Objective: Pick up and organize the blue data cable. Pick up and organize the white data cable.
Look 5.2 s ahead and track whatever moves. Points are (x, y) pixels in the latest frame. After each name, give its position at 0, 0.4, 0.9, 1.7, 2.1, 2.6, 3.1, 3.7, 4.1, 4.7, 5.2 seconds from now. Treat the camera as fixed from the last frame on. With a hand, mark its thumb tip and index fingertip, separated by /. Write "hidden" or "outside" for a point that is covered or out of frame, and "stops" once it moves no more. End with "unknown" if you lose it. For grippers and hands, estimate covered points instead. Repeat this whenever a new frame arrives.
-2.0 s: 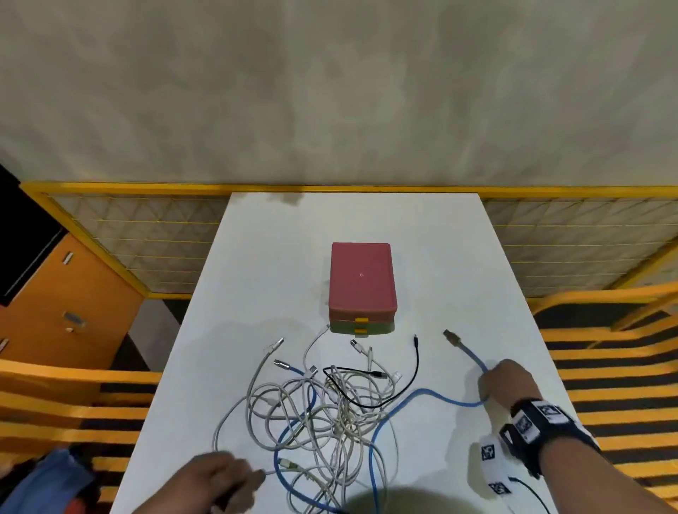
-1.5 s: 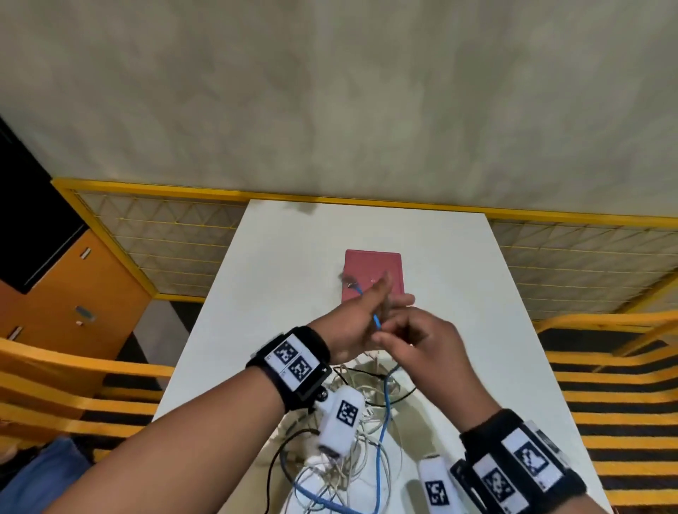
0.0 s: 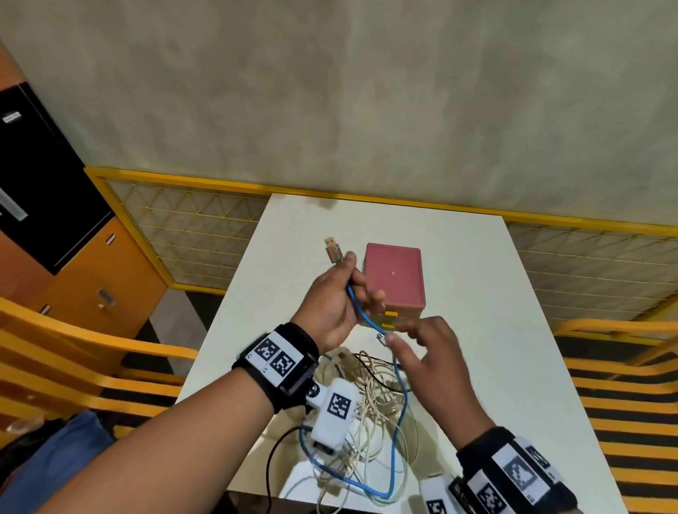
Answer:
blue data cable: (396, 437) (389, 430) (362, 413) (357, 477) (399, 484) (400, 427) (335, 456) (324, 421) (319, 435) (337, 462) (335, 467)
bunch of white data cables: (371, 419) (371, 419) (371, 419) (371, 419) (371, 419) (371, 419) (371, 419) (371, 419) (346, 391) (398, 429) (401, 450)
left hand: (350, 254)/(362, 280) (382, 326)/(372, 352) (351, 310)/(350, 326) (330, 396)/(312, 399) (400, 347)/(397, 348) (382, 425)/(377, 422) (325, 268)/(326, 310) (307, 268)/(357, 280) (302, 279)/(329, 282) (376, 275)/(405, 293) (367, 282)/(388, 310)
right hand: (390, 336)/(392, 337) (419, 291)/(405, 298) (393, 312)/(371, 315) (408, 311)/(400, 311) (392, 315)/(371, 322) (438, 307)/(430, 308) outside (341, 330)/(338, 331) (331, 339)/(328, 336) (379, 276)/(373, 259) (400, 281)/(396, 299)

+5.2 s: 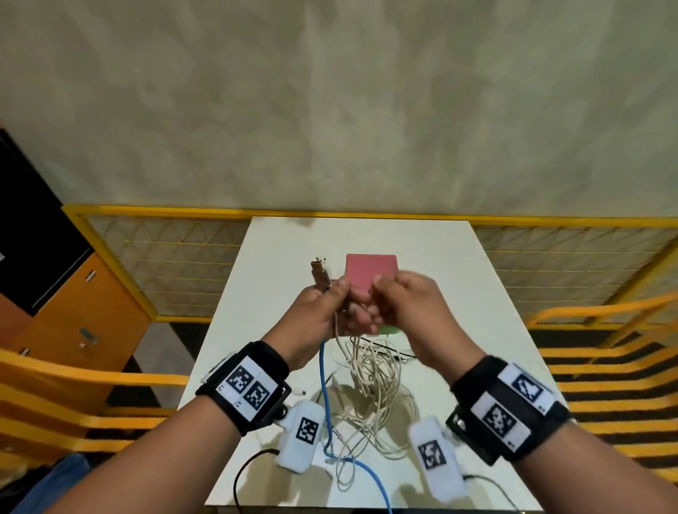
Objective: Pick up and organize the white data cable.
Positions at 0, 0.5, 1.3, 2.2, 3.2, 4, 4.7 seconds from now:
blue data cable: (331, 450) (323, 447) (342, 456) (339, 430) (339, 452) (306, 458) (332, 421)
bunch of white data cables: (371, 382) (319, 391) (316, 389) (318, 390) (337, 400) (343, 373) (357, 342)
left hand: (346, 282)/(366, 305) (317, 290)/(326, 324) (354, 342)/(347, 339) (357, 357)/(351, 356) (362, 389)/(353, 385) (303, 336)/(310, 350) (315, 304)/(333, 321)
right hand: (374, 277)/(372, 294) (339, 311)/(328, 324) (355, 330)/(338, 330) (350, 338)/(330, 338) (360, 339)/(347, 342) (377, 480)/(363, 478) (392, 329)/(385, 331)

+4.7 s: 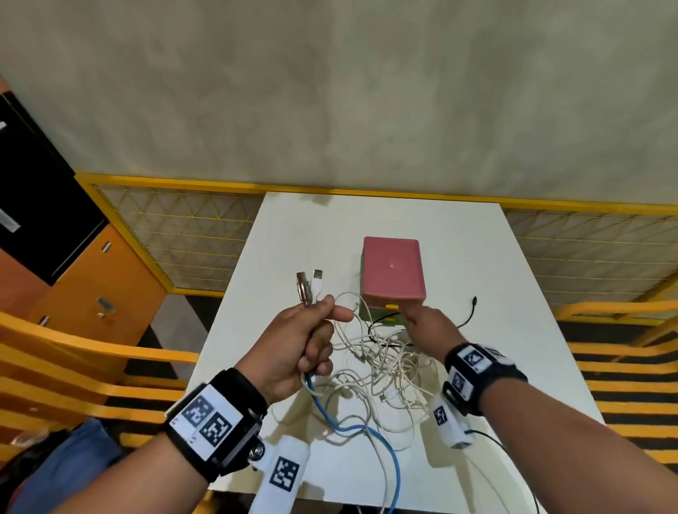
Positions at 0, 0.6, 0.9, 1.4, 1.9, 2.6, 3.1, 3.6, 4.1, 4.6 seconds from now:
blue data cable: (344, 429) (359, 427) (384, 435) (362, 421) (349, 439) (354, 430) (338, 479) (358, 417) (328, 486) (351, 458)
bunch of white data cables: (381, 366) (389, 371) (401, 383) (381, 380) (366, 373) (356, 404) (355, 403) (367, 416) (356, 402) (369, 418)
left hand: (329, 297)/(349, 317) (352, 304)/(372, 316) (376, 291)/(398, 304) (355, 287)/(379, 295) (328, 338)/(335, 357) (372, 325)/(368, 319) (297, 494)/(297, 484) (384, 347)/(377, 341) (298, 481)/(289, 479) (379, 364)/(373, 357)
right hand: (412, 321)/(403, 322) (420, 308)/(425, 320) (394, 314)/(388, 309) (393, 338)/(399, 350) (399, 288)/(389, 290) (370, 301)/(350, 309) (396, 303)/(387, 303) (373, 312)/(351, 318) (395, 307)/(382, 306) (376, 318)/(362, 319)

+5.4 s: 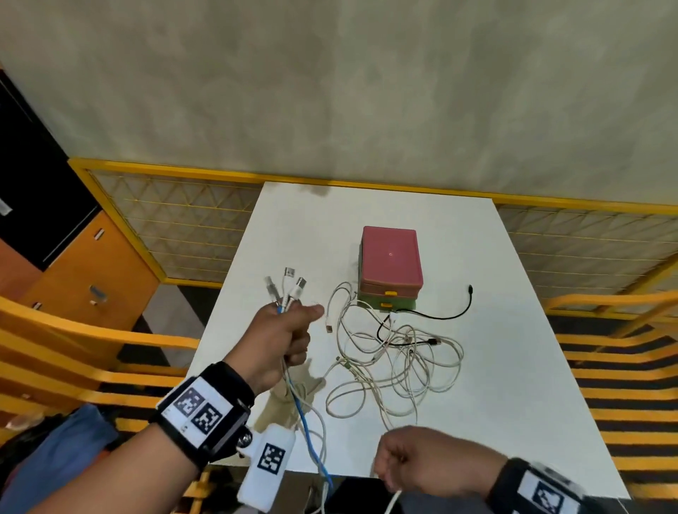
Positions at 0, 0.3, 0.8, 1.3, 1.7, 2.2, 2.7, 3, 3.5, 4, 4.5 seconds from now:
blue data cable: (308, 440) (309, 431) (331, 394) (323, 374) (326, 360) (348, 362) (334, 354) (320, 378) (296, 404) (335, 359) (305, 407)
bunch of white data cables: (381, 366) (384, 360) (355, 369) (356, 360) (360, 360) (373, 356) (369, 361) (355, 365) (349, 359) (368, 354) (353, 370)
left hand: (320, 312)/(282, 318) (301, 273)/(297, 313) (334, 265)/(380, 288) (330, 270)/(362, 278) (339, 273)/(362, 281) (365, 257)/(389, 272) (329, 244)/(358, 262) (344, 282)/(331, 318) (336, 310)/(343, 329) (363, 385)/(354, 384) (363, 320)/(357, 321)
right hand: (394, 479)/(380, 477) (396, 459)/(391, 458) (390, 329)/(387, 330) (398, 341)/(401, 345) (394, 300)/(395, 298) (373, 283)/(364, 268) (384, 283)/(375, 296) (368, 278)/(358, 288) (376, 295)/(360, 296) (395, 282)/(377, 283) (381, 294)/(370, 295)

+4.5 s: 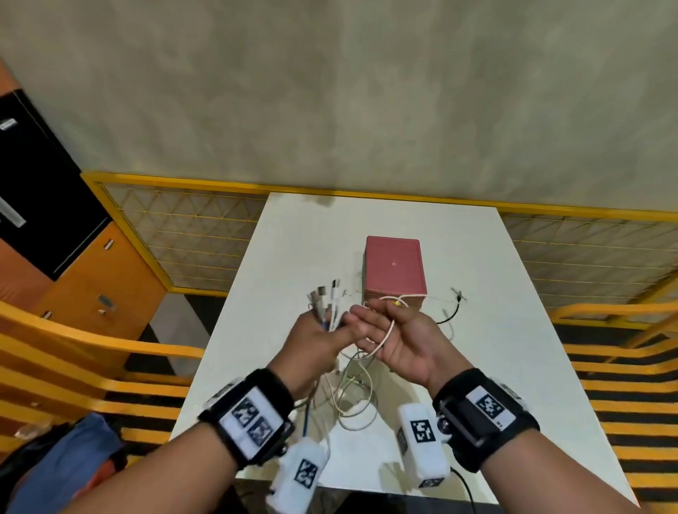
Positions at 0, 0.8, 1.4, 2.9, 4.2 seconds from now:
blue data cable: (306, 419) (283, 456) (357, 337) (310, 411) (328, 381)
bunch of white data cables: (355, 382) (352, 372) (351, 400) (320, 386) (366, 354)
left hand: (364, 331)/(359, 332) (354, 386)/(333, 389) (388, 353)/(379, 348) (301, 275)/(340, 309) (358, 277)/(380, 298)
right hand: (383, 305)/(372, 306) (398, 298)/(390, 299) (381, 305)/(367, 306) (359, 344)/(353, 347) (385, 265)/(391, 276)

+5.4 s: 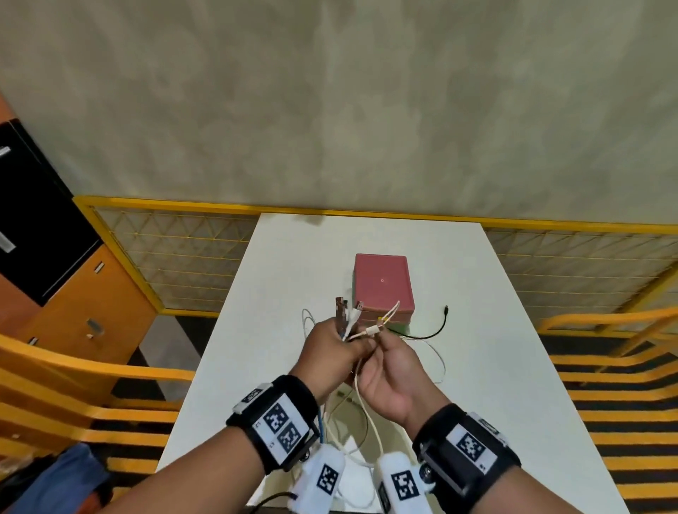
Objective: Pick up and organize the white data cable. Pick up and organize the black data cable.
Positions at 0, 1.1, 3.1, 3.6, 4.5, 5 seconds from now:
blue data cable: (321, 429) (298, 460) (303, 425) (321, 390) (335, 379) (342, 400)
bunch of white data cables: (355, 408) (334, 410) (332, 391) (345, 365) (353, 360) (360, 369)
black data cable: (424, 338) (424, 338) (424, 338) (373, 322) (385, 337) (400, 356)
left hand: (372, 346)/(375, 337) (357, 399)/(350, 391) (316, 285)/(338, 319) (347, 290)/(363, 307) (371, 293)/(391, 296) (388, 306)/(405, 324)
right hand: (370, 328)/(344, 324) (368, 318)/(357, 322) outside (408, 349)/(405, 352) (411, 327)/(390, 314) (385, 319)/(377, 297)

